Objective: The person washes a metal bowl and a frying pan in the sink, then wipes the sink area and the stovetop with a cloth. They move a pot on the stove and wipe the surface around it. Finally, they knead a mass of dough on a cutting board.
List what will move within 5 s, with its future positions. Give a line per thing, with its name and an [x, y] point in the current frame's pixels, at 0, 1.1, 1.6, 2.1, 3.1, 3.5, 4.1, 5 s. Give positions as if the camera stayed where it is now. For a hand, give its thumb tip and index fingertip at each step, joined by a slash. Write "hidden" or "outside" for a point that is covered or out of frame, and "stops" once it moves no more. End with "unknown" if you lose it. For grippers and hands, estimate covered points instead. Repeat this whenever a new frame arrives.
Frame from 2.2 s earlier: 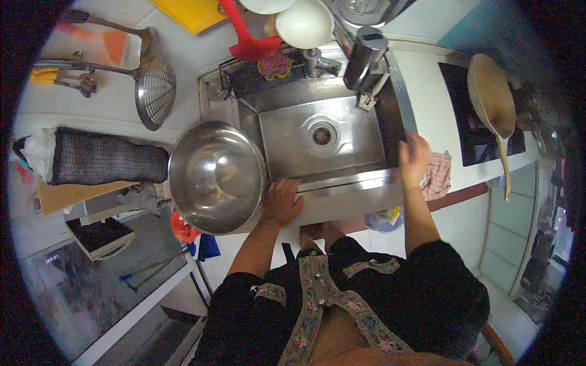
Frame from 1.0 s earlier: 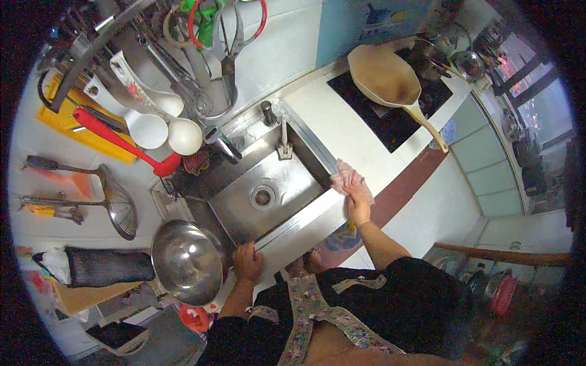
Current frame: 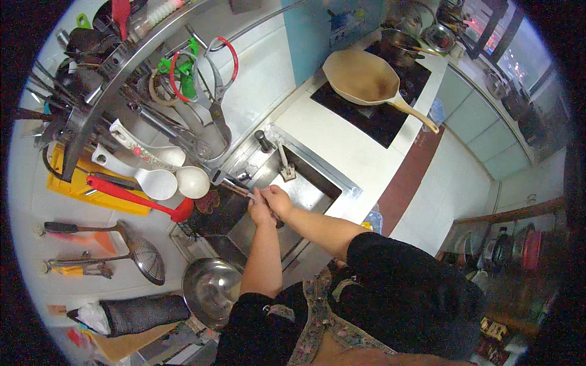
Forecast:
pink checked cloth: [263, 199] [257, 206] [260, 200] [266, 193] [309, 216] [344, 218] [367, 194] [361, 164]
beige octagonal frying pan: [363, 79] [363, 79] [363, 79] [363, 79] [363, 79] [363, 79] [364, 79] [306, 199]
left hand: [252, 188]/[261, 189] [252, 184]/[249, 174] [246, 189]/[242, 183] [259, 187]/[263, 188] [300, 222]/[291, 203] [337, 213]/[336, 212] [361, 183]/[362, 181] [377, 217]/[383, 211]
right hand: [262, 191]/[262, 194] [243, 194]/[241, 193] [256, 192]/[257, 201] [260, 189]/[265, 194] [302, 206]/[300, 200] [359, 225]/[353, 218] [416, 120]/[420, 112] [399, 215]/[396, 211]

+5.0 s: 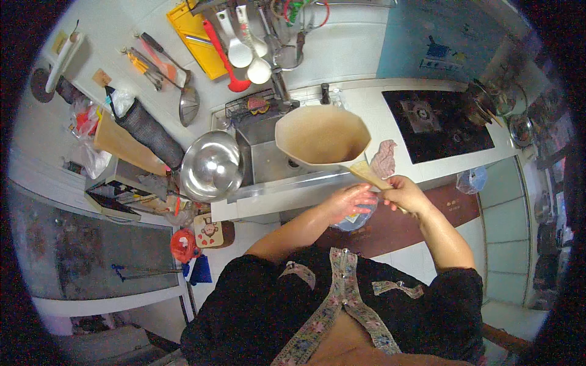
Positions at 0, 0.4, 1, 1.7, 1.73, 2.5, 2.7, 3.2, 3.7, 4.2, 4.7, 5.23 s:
beige octagonal frying pan: [323, 137] [291, 151] [293, 152] [282, 153] [282, 153] [286, 149] stops
pink scrubbing sponge: [258, 105] [258, 105] [258, 105] [256, 106] [256, 105] [283, 170] [289, 139] [282, 156] [280, 163] [302, 136] [287, 168] [299, 160]
left hand: [363, 185]/[373, 189] [312, 173]/[314, 178] [278, 190]/[283, 194] [276, 193]/[280, 197] [276, 193]/[280, 196] [274, 200]/[278, 200] [273, 195]/[276, 197] [274, 197]/[277, 198] [273, 195]/[276, 195] [270, 195]/[275, 196] [273, 197]/[279, 197] [276, 199]/[279, 198]
right hand: [381, 195]/[382, 192] [304, 184]/[305, 188] [296, 127]/[292, 108] [265, 111]/[265, 105] [265, 110]/[265, 104] [286, 180]/[282, 180] [287, 148]/[286, 145] [286, 165]/[285, 163] [281, 172]/[278, 172] [309, 151]/[301, 148] [290, 178]/[286, 177] [301, 162]/[300, 163]

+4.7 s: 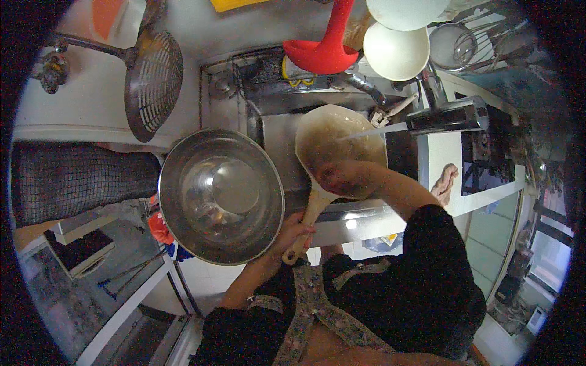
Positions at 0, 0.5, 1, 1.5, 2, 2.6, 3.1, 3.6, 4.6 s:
beige octagonal frying pan: [340, 152] [341, 153] [338, 153] [340, 155] [343, 155] [342, 152] [340, 154] [356, 166] [374, 196]
pink scrubbing sponge: [327, 174] [343, 161] [351, 148] [363, 184] [346, 179] [345, 177] [355, 140] [364, 185] [382, 141]
left hand: [312, 228]/[315, 218] [315, 230]/[315, 220] [314, 229]/[313, 220] [315, 227]/[317, 218] [315, 226]/[316, 219] [318, 227]/[317, 219] [317, 227]/[321, 222] [328, 220]/[331, 220] [345, 294]/[335, 258]
right hand: [327, 186]/[319, 180] [343, 160]/[338, 157] [351, 154]/[350, 148] [364, 194]/[360, 192] [340, 177]/[333, 173] [339, 177]/[336, 173] [353, 142]/[352, 136] [359, 190]/[352, 186] [366, 123]/[367, 118]

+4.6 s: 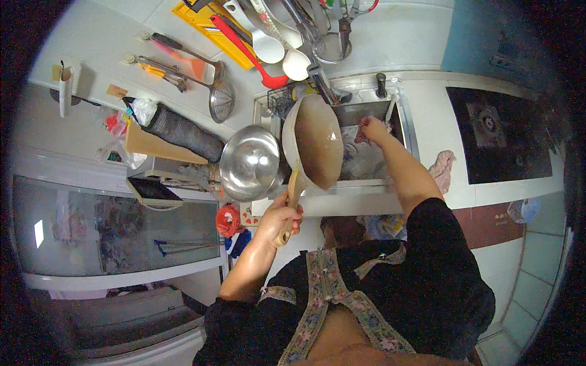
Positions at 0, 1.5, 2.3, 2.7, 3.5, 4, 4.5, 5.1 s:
pink checked cloth: [442, 171] [442, 171] [442, 171] [442, 171] [442, 171] [441, 161] [449, 168] [487, 172]
beige octagonal frying pan: [313, 144] [303, 145] [299, 157] [323, 155] [318, 146] [325, 151] [353, 158] [419, 136]
pink scrubbing sponge: [363, 134] [377, 166] [309, 110] [296, 96] stops
left hand: [297, 215]/[298, 191] [284, 220]/[287, 194] [289, 205]/[297, 205] [284, 212]/[297, 204] [291, 209]/[298, 194] [308, 236]/[304, 204] [316, 247]/[319, 217] [374, 222]/[386, 201]
right hand: [359, 127]/[362, 124] [377, 165]/[385, 154] [313, 104]/[317, 97] [342, 128]/[347, 124] [404, 167]/[410, 159] [423, 179]/[435, 159] [449, 177]/[446, 170] [485, 177]/[481, 172]

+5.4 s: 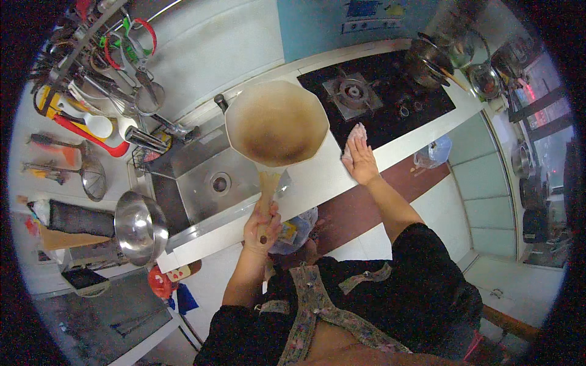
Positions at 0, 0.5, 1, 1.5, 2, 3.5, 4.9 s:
pink checked cloth: [354, 143] [358, 133] [365, 137] [378, 131] [352, 133] [385, 113] [378, 77]
left hand: [265, 217]/[269, 196] [266, 217]/[272, 202] [259, 217]/[252, 198] [344, 186]/[336, 161] [340, 193]/[335, 164] [341, 194]/[334, 165] [342, 197]/[335, 169]
right hand: [344, 160]/[351, 139] [356, 149]/[358, 131] [363, 145]/[365, 130] [372, 142]/[372, 126] [350, 148]/[351, 131] [386, 113]/[387, 105] [377, 66]/[377, 74]

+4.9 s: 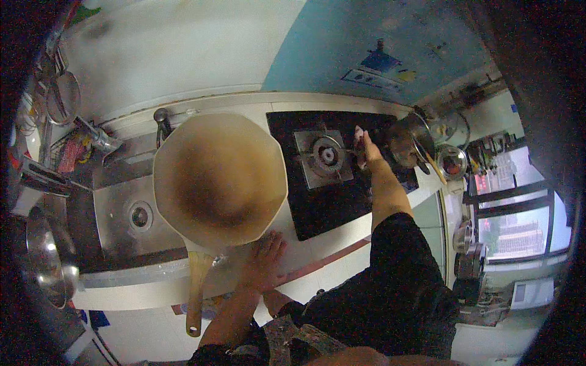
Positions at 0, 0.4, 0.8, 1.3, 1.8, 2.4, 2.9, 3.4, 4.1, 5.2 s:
pink checked cloth: [360, 142] [314, 106] [301, 106] [287, 125] [294, 162] [313, 201] [320, 179] [338, 207] [306, 218] [346, 205]
beige octagonal frying pan: [220, 181] [220, 181] [220, 181] [220, 181] [220, 181] [220, 181] [220, 181] [220, 181] [249, 168] [349, 143]
left hand: [285, 276]/[283, 242] [283, 277]/[282, 242] [287, 278]/[286, 243] [285, 275]/[287, 242] [287, 273]/[286, 241] [287, 273]/[288, 241] [286, 274]/[287, 242] [286, 299]/[284, 269] [220, 302]/[217, 291] [359, 239]/[352, 242]
right hand: [365, 131]/[357, 135] [308, 95]/[310, 103] [284, 116]/[297, 110] [283, 152]/[278, 137] [290, 196]/[284, 178] [313, 214]/[312, 203] [313, 191]/[316, 176] [326, 218]/[334, 208] [309, 233]/[306, 226] [351, 210]/[343, 205]

